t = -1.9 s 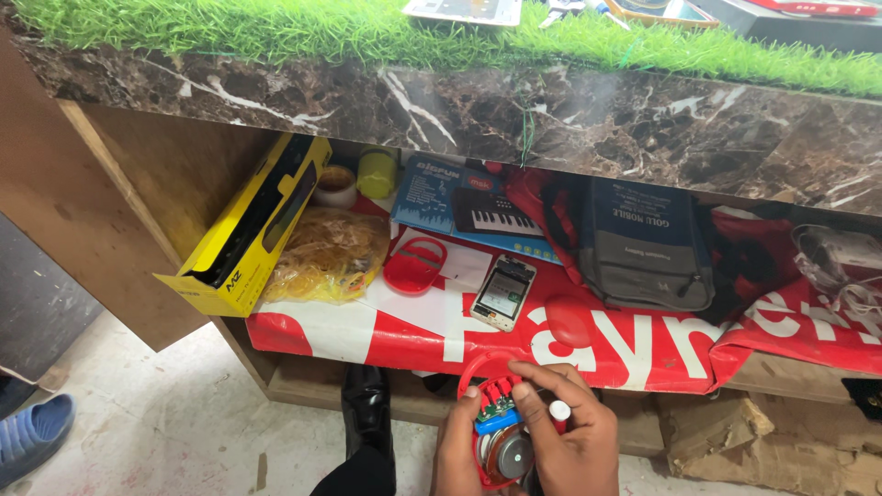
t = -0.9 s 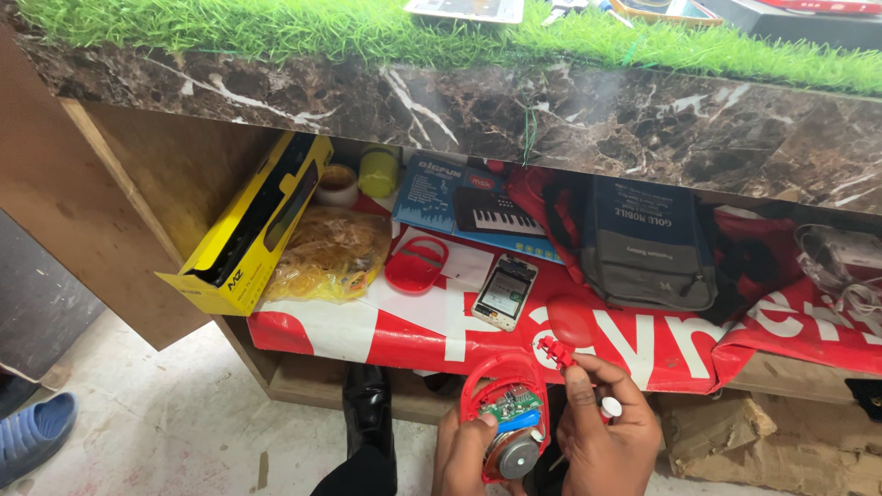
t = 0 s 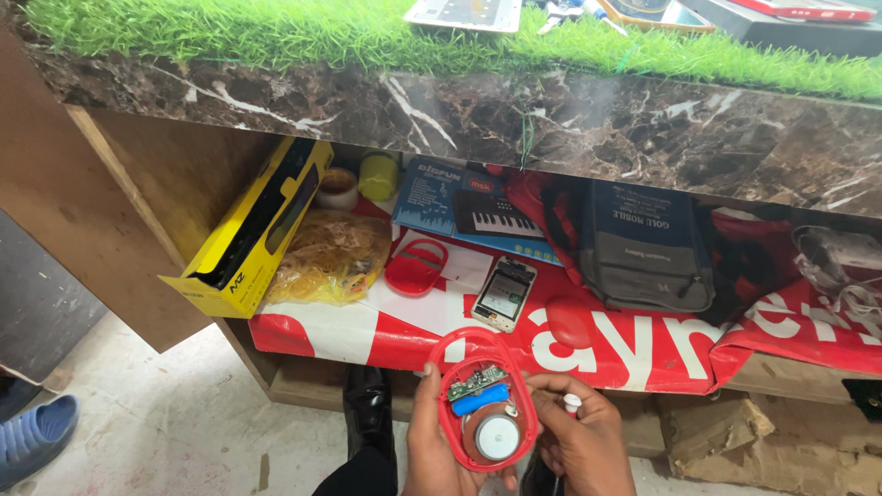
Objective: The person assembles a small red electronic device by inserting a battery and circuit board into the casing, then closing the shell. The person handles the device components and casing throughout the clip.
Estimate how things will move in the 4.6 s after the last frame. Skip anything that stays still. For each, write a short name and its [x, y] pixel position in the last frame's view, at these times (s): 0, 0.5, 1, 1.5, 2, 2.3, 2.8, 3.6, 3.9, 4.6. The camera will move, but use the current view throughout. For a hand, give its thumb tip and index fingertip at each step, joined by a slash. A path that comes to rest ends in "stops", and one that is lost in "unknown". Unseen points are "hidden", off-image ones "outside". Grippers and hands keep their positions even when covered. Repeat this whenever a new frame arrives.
red screwdriver with white cap: [571, 406] [543, 417] [533, 421] [532, 424] [532, 423] [526, 423] [524, 428] [521, 429] [526, 431] [526, 435]
small green circuit board: [475, 382] [488, 391] [487, 395] [486, 397] [487, 397] [482, 395] [481, 399] stops
left hand: [422, 366]/[505, 363] [441, 378]/[485, 373] [455, 380]/[487, 365] [451, 381]/[485, 366] [452, 386]/[487, 362] [449, 384]/[483, 353] [455, 377]/[488, 359] [447, 378]/[478, 359] [452, 381]/[482, 368] [451, 382]/[479, 370]
right hand: [533, 393]/[528, 385] [483, 428]/[509, 362] [479, 426]/[500, 369] [481, 429]/[498, 371] [481, 430]/[498, 370] [471, 430]/[494, 360] [468, 429]/[495, 368] [469, 432]/[489, 367] [472, 433]/[492, 376] [469, 434]/[489, 368]

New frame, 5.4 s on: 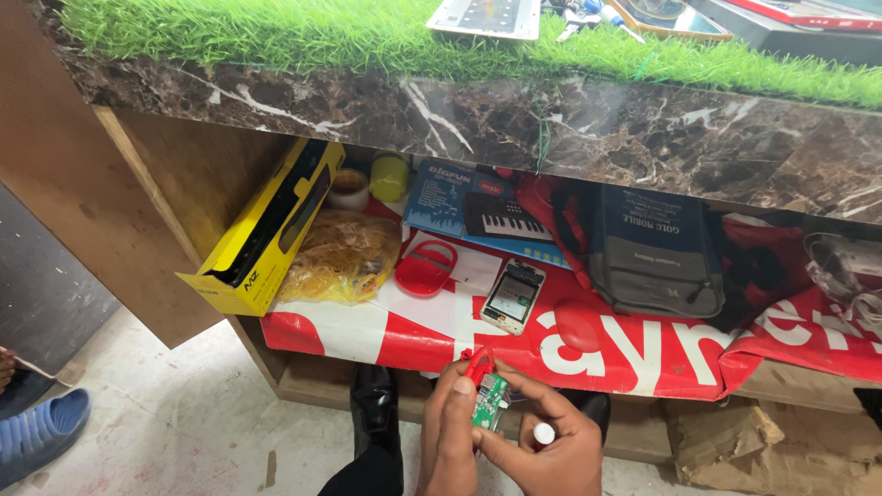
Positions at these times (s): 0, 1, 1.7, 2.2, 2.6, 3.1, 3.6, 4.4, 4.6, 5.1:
red mini speaker casing: [484, 400] [486, 420] [493, 428] [492, 434] [492, 432] [489, 415] [487, 419] [493, 417] stops
red screwdriver with white cap: [543, 435] [554, 427] [544, 423] [546, 427] [553, 418] [558, 421] [558, 420] [557, 428] stops
small green circuit board: [489, 402] [488, 396] [494, 408] [498, 417] [513, 416] [519, 398] [501, 392] [504, 410] stops
left hand: [459, 383]/[490, 370] [459, 362]/[495, 376] [474, 365]/[503, 384] [477, 365]/[507, 392] [479, 364]/[507, 384] [503, 384]/[514, 389] [465, 365]/[494, 374] [473, 378]/[501, 372] [473, 378]/[506, 375] [480, 379]/[507, 378]
right hand: [480, 437]/[502, 370] [516, 410]/[508, 397] [513, 419]/[503, 396] [511, 429]/[508, 409] [525, 417]/[520, 410] [524, 406]/[525, 382] [502, 427]/[513, 374] [496, 432]/[515, 400] stops

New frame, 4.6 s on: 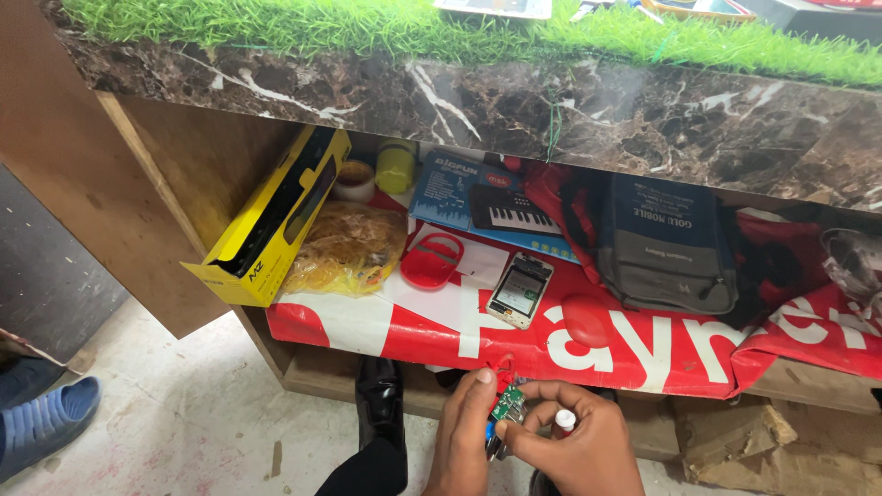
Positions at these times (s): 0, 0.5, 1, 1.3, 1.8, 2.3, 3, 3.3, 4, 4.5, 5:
right hand: [502, 427]/[520, 393] [501, 425]/[524, 393] [494, 422]/[529, 388] [487, 420]/[518, 389] [500, 414]/[518, 388] [500, 418]/[521, 388] [496, 420]/[519, 378] [501, 430]/[519, 381] [521, 414]/[530, 384] [518, 417]/[529, 391] [520, 413]/[533, 373]

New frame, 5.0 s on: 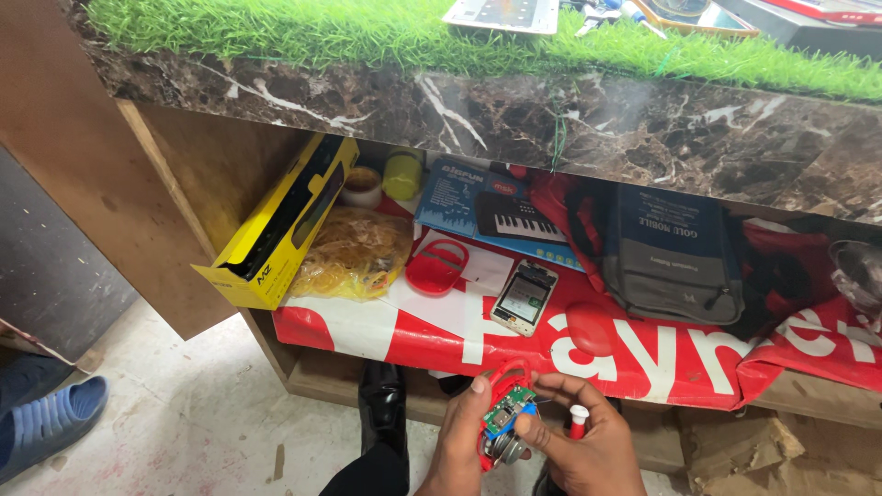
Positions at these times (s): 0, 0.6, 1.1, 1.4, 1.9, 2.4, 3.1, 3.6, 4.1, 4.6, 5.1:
red mini speaker casing: [506, 417] [508, 415] [513, 418] [509, 416] [509, 417] [502, 415] [505, 413] [500, 415] [501, 414] [491, 405] [503, 391]
small red button strip: hidden hidden hidden hidden hidden hidden hidden hidden hidden [561, 364] [581, 361]
red screwdriver with white cap: [577, 419] [572, 424] [573, 425] [566, 424] [556, 428] [549, 428] [565, 423] [564, 422] [591, 418] [617, 409] [635, 410]
small green circuit board: [509, 408] [512, 412] [517, 415] [513, 412] [513, 413] [502, 408] [506, 406] [503, 407] [500, 403] [478, 377] [503, 372]
left hand: [473, 377]/[520, 374] [481, 386]/[527, 374] [490, 391]/[530, 377] [484, 389]/[528, 374] [487, 387]/[525, 375] [468, 380]/[516, 376] [471, 379]/[521, 373] [462, 376]/[518, 374] [450, 365]/[519, 363] [424, 350]/[505, 362] [509, 369]/[520, 359]
right hand: [523, 421]/[537, 380] [524, 422]/[531, 384] [527, 423]/[532, 385] [517, 432]/[531, 380] [509, 436]/[527, 381] [501, 430]/[524, 380] [523, 417]/[532, 378] [523, 408]/[530, 379] [552, 393]/[544, 383] [577, 385]/[572, 373] [605, 382]/[598, 370]

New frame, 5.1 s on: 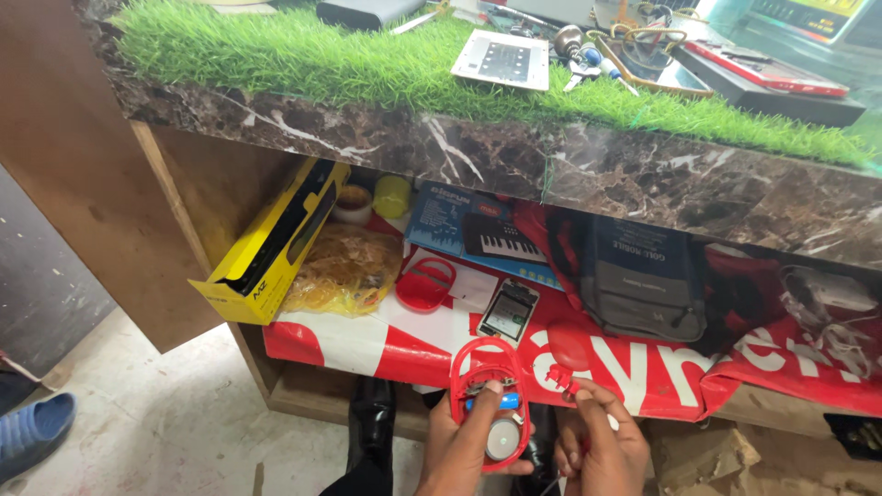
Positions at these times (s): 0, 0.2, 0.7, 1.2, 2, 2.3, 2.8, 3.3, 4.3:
small red button strip: [561, 376] [565, 373] [539, 371] [524, 393] [513, 387] [507, 390] [504, 392] stops
red screwdriver with white cap: [611, 423] [613, 417] [593, 417] [585, 433] [579, 427] [572, 426] [572, 423] [565, 424] [561, 423]
small green circuit board: [489, 387] [496, 389] [493, 394] [493, 407] [502, 406] [502, 407] [501, 407] [498, 411] [489, 411]
left hand: [495, 384]/[504, 375] [502, 386]/[507, 372] [504, 387]/[506, 376] [512, 408]/[506, 371] [511, 409]/[512, 376] [513, 415]/[513, 379] [514, 415]/[508, 377] [514, 414]/[508, 375] [506, 411]/[510, 382]
right hand: [583, 396]/[576, 385] [585, 387]/[582, 375] [556, 389]/[562, 369] [537, 400]/[546, 387] [535, 395]/[540, 380] [529, 396]/[534, 381] [528, 397]/[532, 381] [524, 399]/[527, 382] [522, 396]/[524, 383]

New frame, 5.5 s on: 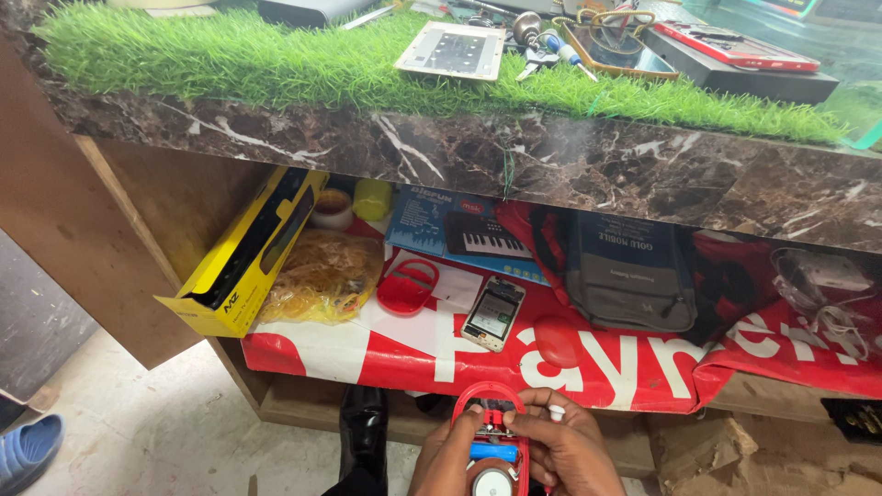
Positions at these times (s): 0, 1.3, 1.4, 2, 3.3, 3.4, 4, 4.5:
red mini speaker casing: [491, 446] [487, 442] [486, 442] [484, 435] [485, 448] [485, 447] [481, 444] [441, 419]
red screwdriver with white cap: [555, 413] [542, 411] [543, 411] [547, 411] [541, 417] [538, 417] [541, 411] [574, 414]
left hand: [474, 404]/[492, 405] [487, 416]/[501, 406] [493, 424]/[500, 404] [498, 450]/[501, 405] [481, 416]/[500, 427] [483, 416]/[500, 417] [476, 404]/[492, 415] [425, 383]/[443, 385]
right hand: [511, 419]/[516, 403] [502, 420]/[506, 409] [502, 420]/[508, 409] [507, 422]/[512, 408] [499, 424]/[501, 414] [496, 422]/[498, 410] [502, 407]/[498, 396] [538, 394]/[536, 390]

